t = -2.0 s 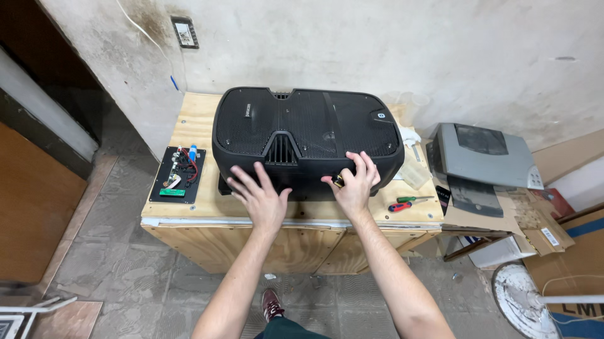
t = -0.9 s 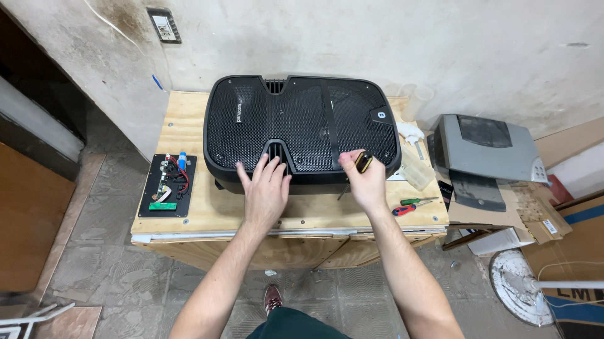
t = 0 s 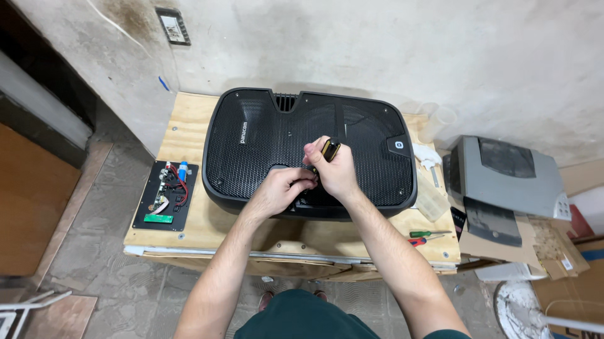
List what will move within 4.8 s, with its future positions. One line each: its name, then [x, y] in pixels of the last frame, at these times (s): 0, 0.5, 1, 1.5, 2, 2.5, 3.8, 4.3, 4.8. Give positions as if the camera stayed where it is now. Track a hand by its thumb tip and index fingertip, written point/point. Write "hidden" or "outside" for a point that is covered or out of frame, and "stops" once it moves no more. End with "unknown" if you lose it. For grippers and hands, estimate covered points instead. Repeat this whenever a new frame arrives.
black and yellow screwdriver: [327, 153] [321, 155] [323, 157] [322, 155] [321, 153] [309, 167] [308, 164] [307, 167] [315, 163]
left hand: [313, 183]/[318, 179] [311, 184]/[315, 181] [310, 186]/[315, 184] [309, 184]/[315, 181] [307, 183]/[312, 180] [306, 188]/[309, 184] [304, 185]/[307, 181] [308, 187]/[308, 187] [310, 189]/[312, 184]
right hand: [307, 143]/[310, 160] [300, 147]/[307, 163] [302, 147]/[309, 164] [300, 147]/[307, 164] [303, 145]/[306, 151] [304, 135]/[304, 161] [317, 126]/[301, 138] [295, 139]/[285, 152] [309, 133]/[295, 152]

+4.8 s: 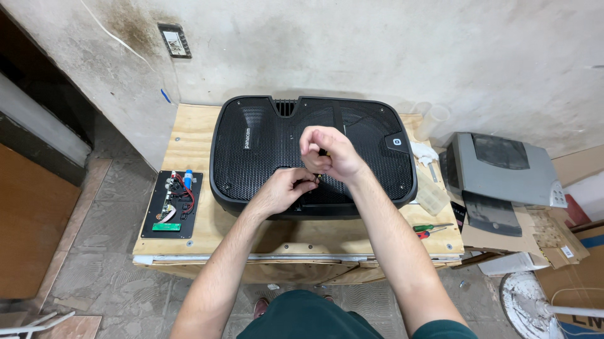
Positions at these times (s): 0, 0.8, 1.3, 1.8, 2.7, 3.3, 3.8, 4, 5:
left hand: [317, 185]/[318, 181] [313, 186]/[314, 183] [314, 185]/[311, 186] [315, 181]/[318, 171] [324, 175]/[317, 174] [322, 174]/[309, 166] [325, 178]/[310, 172] [329, 174]/[312, 168] [317, 173]/[319, 166]
right hand: [314, 130]/[302, 149] [308, 137]/[309, 131] [302, 134]/[295, 141] [308, 157]/[311, 131] [311, 153]/[310, 130] [308, 152]/[312, 134] [316, 167]/[309, 145] [310, 152]/[309, 135] [320, 156]/[308, 141]

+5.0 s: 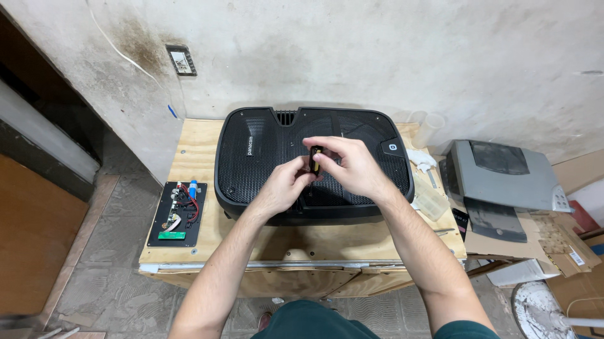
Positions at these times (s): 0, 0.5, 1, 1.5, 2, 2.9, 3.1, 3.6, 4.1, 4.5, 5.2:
black and yellow screwdriver: [314, 161] [316, 160] [309, 165] [314, 162] [310, 165] [313, 159] [313, 157] [313, 155] [314, 155] [321, 160] [410, 147]
left hand: [316, 175]/[318, 168] [319, 174]/[322, 163] [323, 173]/[310, 168] [327, 174]/[311, 166] [325, 175]/[309, 167] [316, 175]/[317, 169] [322, 177]/[308, 171] [322, 174]/[312, 164] [319, 173]/[312, 166] [310, 199]/[310, 190] [364, 179]/[375, 171]
right hand: [318, 156]/[307, 143] [314, 149]/[309, 137] [307, 154]/[309, 145] [309, 155]/[310, 143] [308, 151]/[303, 139] [312, 151]/[303, 135] [310, 160]/[303, 145] [313, 153]/[306, 135] [314, 156]/[305, 135] [321, 159]/[311, 133] [415, 140]/[412, 122]

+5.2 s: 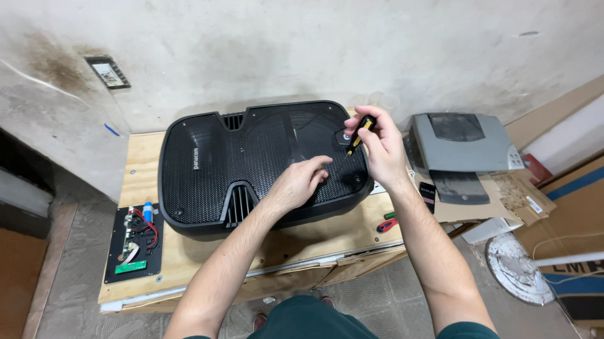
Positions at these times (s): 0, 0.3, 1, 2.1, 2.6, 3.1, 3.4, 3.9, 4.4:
black and yellow screwdriver: [358, 137] [383, 142] [376, 143] stops
left hand: [321, 175]/[330, 165] [352, 166]/[360, 165] [363, 169]/[365, 170] [364, 173]/[366, 172] [362, 174]/[364, 175] stops
right hand: [362, 130]/[356, 111] [386, 130]/[381, 117] [378, 133]/[373, 122] [372, 130]/[361, 136] [368, 128]/[368, 125] [364, 137]/[368, 126] [366, 137]/[361, 128] [360, 142]/[366, 130] [365, 138]/[371, 128]

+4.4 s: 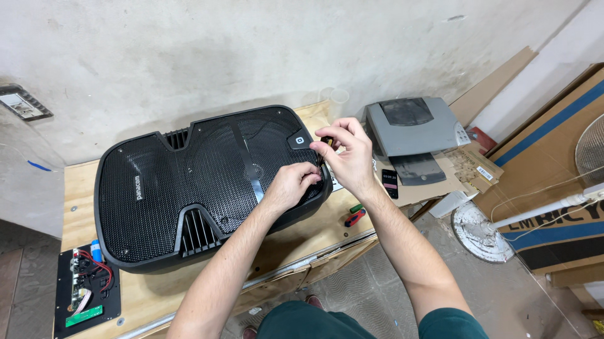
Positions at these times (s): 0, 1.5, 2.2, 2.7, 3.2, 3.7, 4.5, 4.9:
right hand: [315, 141]/[318, 131] [324, 132]/[318, 124] [324, 134]/[322, 123] [310, 141]/[323, 117] [325, 125]/[315, 117] [345, 120]/[326, 111] [321, 125]/[307, 128] [330, 125]/[315, 134]

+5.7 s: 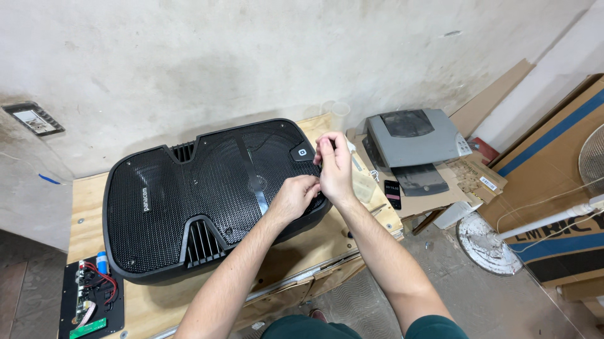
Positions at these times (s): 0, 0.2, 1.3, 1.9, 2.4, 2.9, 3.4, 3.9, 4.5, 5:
black and yellow screwdriver: [320, 160] [320, 163] [320, 156] [317, 154] [328, 154] [349, 159] [327, 181] [325, 184] [351, 161] [345, 174]
translucent plastic cup: [364, 186] [364, 186] [364, 186] [364, 186] [364, 186] [364, 186] [364, 186] [364, 186] [343, 168] [337, 170]
left hand: [321, 185]/[324, 185] [323, 186]/[321, 191] [322, 184]/[322, 183] [323, 184]/[322, 184] [322, 193]/[317, 191] [325, 181]/[314, 186] [303, 172]/[308, 170] [301, 161]/[311, 161] [317, 163]/[306, 155] [313, 176]/[305, 163]
right hand: [322, 139]/[316, 142] [311, 150]/[311, 163] [328, 125]/[303, 127] [321, 135]/[310, 132] [328, 138]/[323, 126] [362, 128]/[346, 123] [309, 182]/[308, 176] [308, 183]/[306, 179] [342, 160]/[342, 158] [341, 177]/[341, 175]

